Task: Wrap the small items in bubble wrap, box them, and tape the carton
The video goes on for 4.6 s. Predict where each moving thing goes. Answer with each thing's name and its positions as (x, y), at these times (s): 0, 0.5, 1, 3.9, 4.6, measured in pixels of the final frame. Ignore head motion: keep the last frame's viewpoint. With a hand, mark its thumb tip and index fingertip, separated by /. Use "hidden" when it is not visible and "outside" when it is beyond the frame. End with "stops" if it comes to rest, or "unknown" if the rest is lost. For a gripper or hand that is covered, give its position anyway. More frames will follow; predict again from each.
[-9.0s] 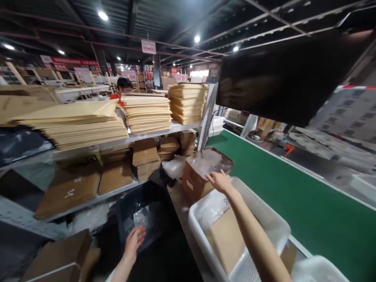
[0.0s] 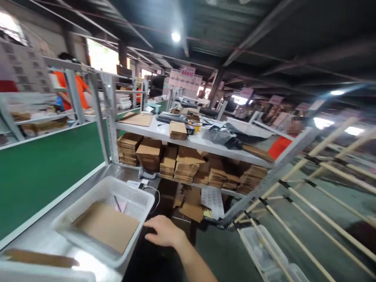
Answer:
clear bubble wrap pouch: hidden hidden (42, 256) outside hidden
right hand: (143, 238)/(140, 232) (139, 242)/(137, 232) (148, 195)/(146, 193) (78, 220)/(72, 216) unknown

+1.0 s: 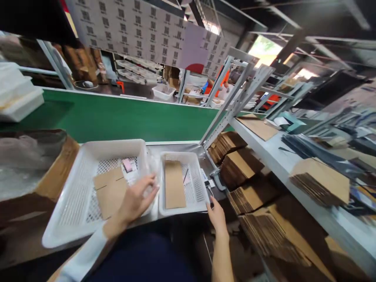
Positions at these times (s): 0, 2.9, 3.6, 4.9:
clear bubble wrap pouch: (152, 168) (113, 163) (90, 108) (147, 171)
bubble wrap piece: hidden (5, 164) outside (84, 172)
left hand: (156, 186)/(155, 184) outside outside (81, 154)/(82, 158)
right hand: (207, 202)/(206, 197) (170, 169)/(169, 163) (84, 110)/(99, 104) (152, 158)/(156, 150)

